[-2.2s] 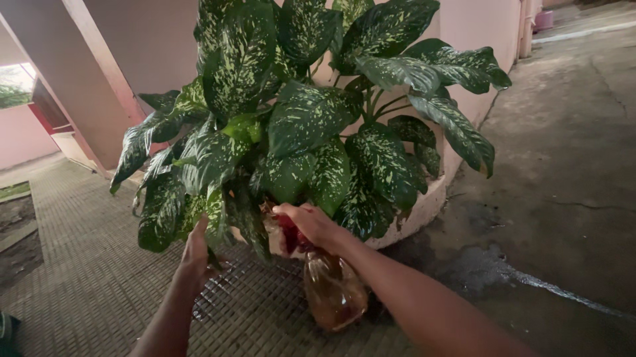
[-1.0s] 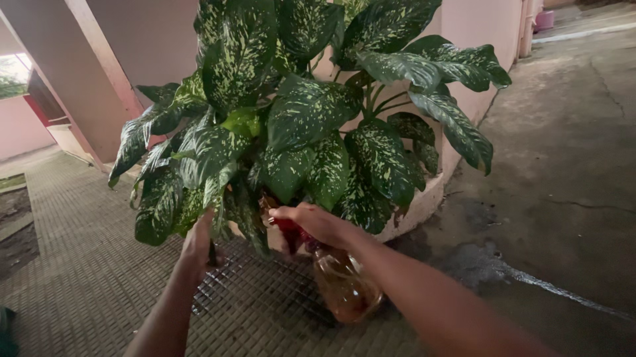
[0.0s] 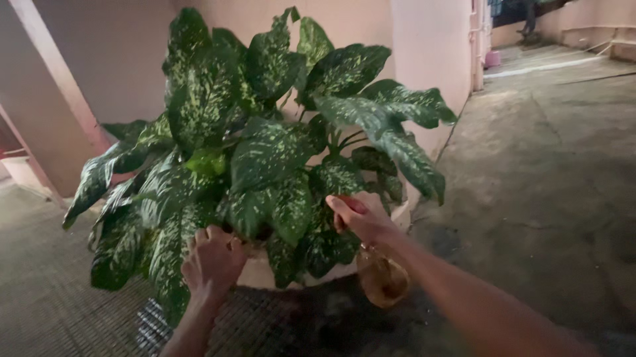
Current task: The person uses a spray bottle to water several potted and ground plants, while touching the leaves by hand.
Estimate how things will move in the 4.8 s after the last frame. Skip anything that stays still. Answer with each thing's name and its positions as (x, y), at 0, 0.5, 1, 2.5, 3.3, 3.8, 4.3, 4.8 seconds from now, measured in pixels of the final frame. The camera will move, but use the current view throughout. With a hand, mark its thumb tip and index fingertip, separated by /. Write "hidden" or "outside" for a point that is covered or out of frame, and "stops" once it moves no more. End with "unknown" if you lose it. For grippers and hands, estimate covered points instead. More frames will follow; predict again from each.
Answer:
amber spray bottle with red trigger: (379, 268) (428, 248) (452, 255) (368, 273) (354, 278) (332, 285) (308, 292) (312, 290)
left hand: (233, 240)/(215, 235) (307, 206)/(284, 195) (328, 226)/(310, 206) (272, 242)/(256, 216) (252, 247)/(240, 228) (237, 257)/(222, 236) (206, 264)/(188, 238) (218, 256)/(199, 233)
right hand: (328, 197)/(344, 229) (385, 175)/(395, 201) (402, 186)/(422, 207) (306, 213)/(335, 231) (293, 216)/(317, 236) (272, 227)/(295, 242) (253, 243)/(269, 249) (259, 243)/(275, 246)

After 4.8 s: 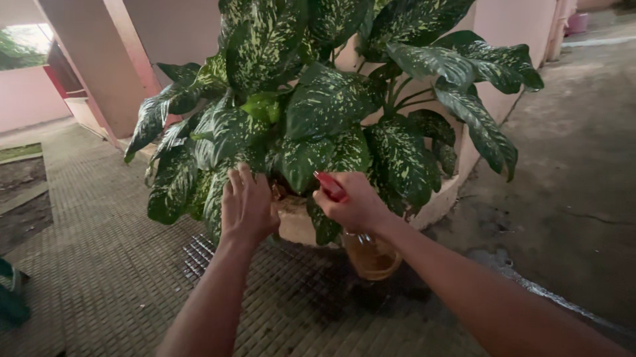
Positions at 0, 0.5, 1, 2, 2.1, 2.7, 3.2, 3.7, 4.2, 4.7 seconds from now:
amber spray bottle with red trigger: (368, 247) (378, 244) (384, 243) (394, 243) (402, 244) (432, 238) (454, 237) (416, 229) (378, 222) (385, 229)
left hand: (270, 202)/(253, 177) (283, 202)/(270, 178) (286, 201)/(269, 170) (302, 205)/(288, 177) (303, 206)/(288, 179) (306, 203)/(292, 173) (319, 193)/(308, 165) (312, 194)/(297, 163) (295, 193)/(278, 168) (300, 190)/(279, 165)
right hand: (317, 193)/(332, 198) (324, 197)/(342, 201) (340, 192)/(355, 202) (347, 178)/(366, 196) (353, 179)/(367, 195) (392, 176)/(403, 182) (410, 173)/(424, 187) (375, 168)/(383, 177) (337, 161)/(345, 170) (346, 164)/(354, 178)

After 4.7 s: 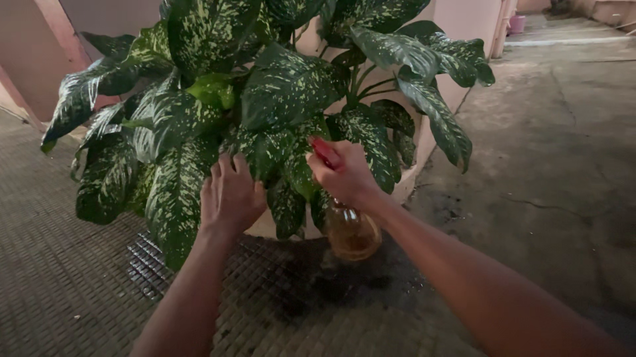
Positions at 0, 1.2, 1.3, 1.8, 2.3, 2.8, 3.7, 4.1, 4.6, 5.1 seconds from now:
amber spray bottle with red trigger: (351, 225) outside outside outside outside outside outside outside outside hidden
left hand: (259, 184)/(235, 155) outside outside outside outside outside outside outside unknown
right hand: (310, 156)/(318, 171) outside outside outside outside outside outside outside outside unknown

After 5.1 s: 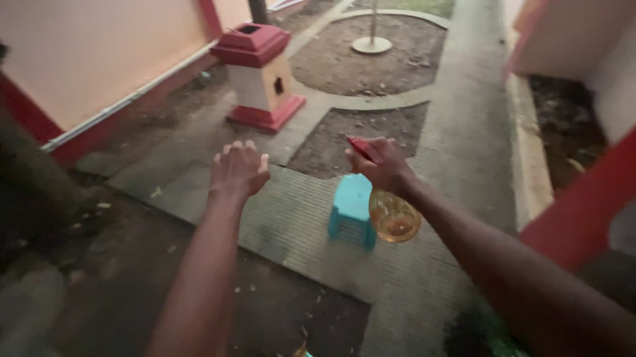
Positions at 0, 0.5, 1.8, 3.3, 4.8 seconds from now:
amber spray bottle with red trigger: (393, 208) (366, 130) (282, 22) outside outside
left hand: (265, 159)/(249, 152) (226, 98)/(202, 93) (179, 4)/(163, 3) outside outside
right hand: (349, 151)/(355, 162) (317, 72)/(317, 77) outside outside outside

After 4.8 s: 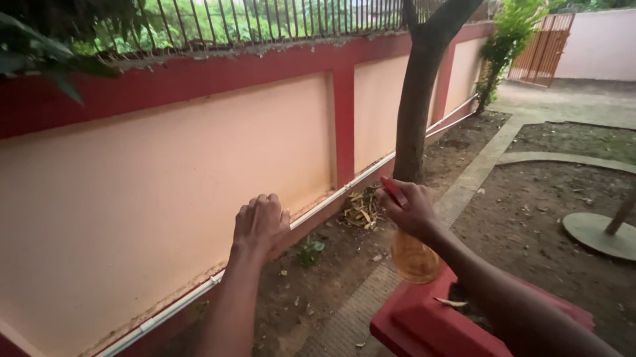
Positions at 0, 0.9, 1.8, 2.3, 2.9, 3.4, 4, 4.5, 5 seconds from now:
amber spray bottle with red trigger: (414, 251) (346, 177) (327, 173) (325, 206) (324, 252) (333, 265) (336, 263) stops
left hand: (286, 213)/(273, 207) (268, 160)/(261, 160) (279, 162)/(274, 163) (289, 195)/(285, 197) (301, 240)/(297, 238) (310, 251)/(302, 248) (312, 252)/(305, 250) (314, 252)/(307, 249) (307, 256)/(307, 257)
right hand: (381, 192)/(384, 193) (326, 150)/(329, 147) (314, 155)/(318, 156) (314, 191)/(319, 193) (317, 236)/(319, 238) (322, 250)/(323, 253) stops

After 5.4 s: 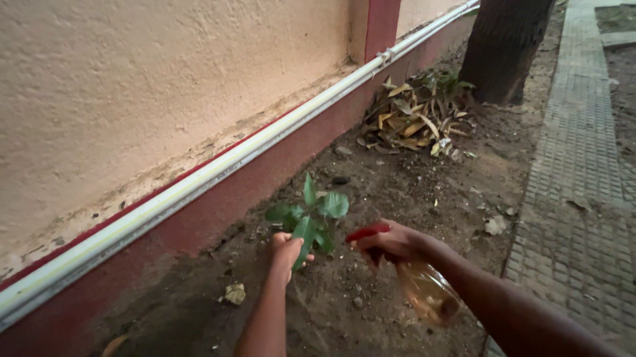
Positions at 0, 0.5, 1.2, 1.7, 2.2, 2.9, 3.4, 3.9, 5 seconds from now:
amber spray bottle with red trigger: (425, 287) (417, 284) (423, 279) (428, 282) (435, 268) (442, 270) (443, 273) (394, 276) (435, 290)
left hand: (301, 239)/(303, 242) (301, 241)/(302, 243) (295, 242)/(298, 244) (298, 240)/(304, 244) (298, 246)/(295, 250) (315, 233)/(298, 222) (303, 242)/(283, 228) (280, 245)/(266, 235) (293, 247)/(282, 240)
right hand: (360, 246)/(348, 242) (351, 241)/(341, 236) (362, 233)/(353, 224) (362, 236)/(353, 233) (379, 215)/(386, 227) (386, 217)/(381, 206) (385, 219)/(380, 213) (334, 227)/(331, 224) (374, 245)/(370, 239)

